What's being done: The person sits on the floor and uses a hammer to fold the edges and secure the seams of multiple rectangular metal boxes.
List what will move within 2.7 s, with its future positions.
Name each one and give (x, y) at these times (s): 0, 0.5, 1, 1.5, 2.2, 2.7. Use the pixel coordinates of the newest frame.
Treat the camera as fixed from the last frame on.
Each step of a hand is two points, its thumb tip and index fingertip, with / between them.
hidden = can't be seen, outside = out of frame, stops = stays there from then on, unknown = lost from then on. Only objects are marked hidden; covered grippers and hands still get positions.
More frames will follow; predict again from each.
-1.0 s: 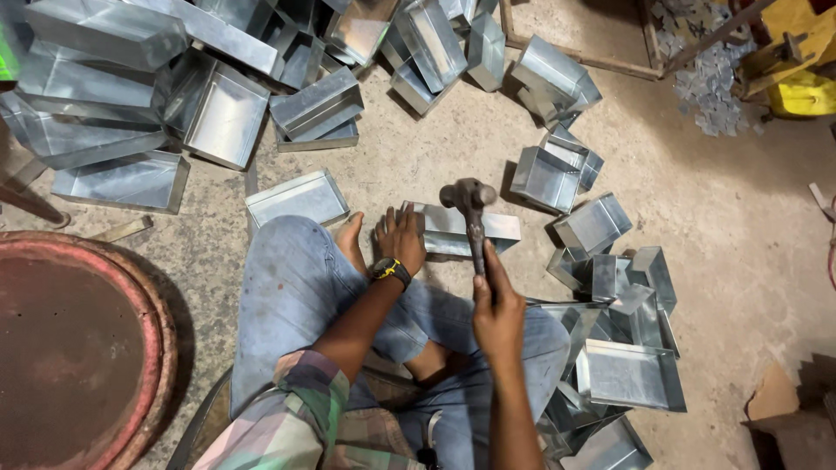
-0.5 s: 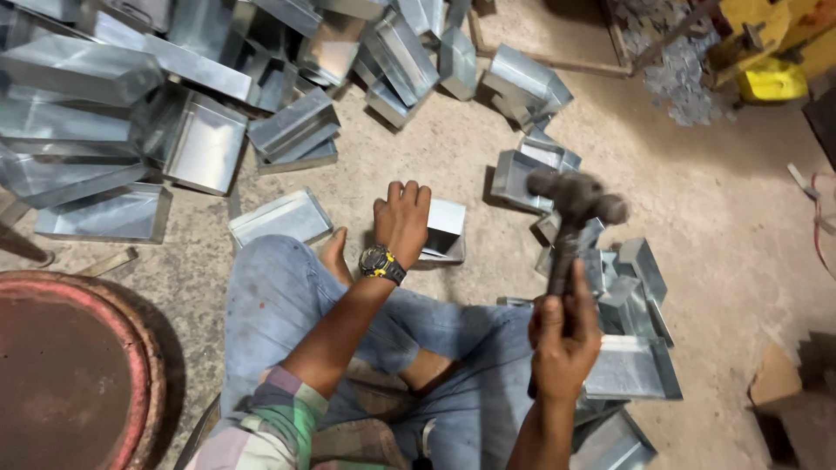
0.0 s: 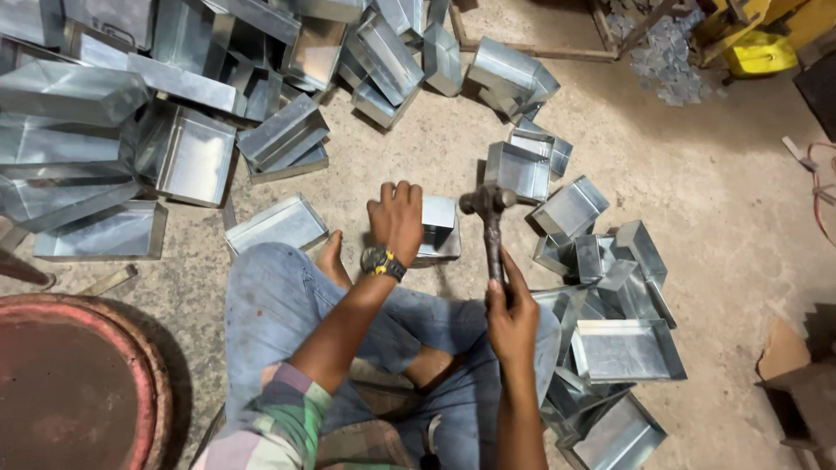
ball-peen hammer: (492, 232) (502, 207) (449, 239) (455, 236) (488, 253) (510, 260)
rectangular sheet-metal box: (418, 223) (443, 232) (439, 232) (441, 230) (426, 239) (410, 219)
left hand: (413, 210)/(415, 202) (396, 237)/(389, 214) (398, 243)/(389, 214) (395, 241)/(386, 213) (378, 242)/(379, 225) (428, 217)/(412, 193)
right hand: (490, 284)/(501, 251) (475, 256)/(498, 227) (445, 281)/(457, 254) (447, 285)/(461, 257) (480, 290)/(494, 265) (496, 298)/(512, 278)

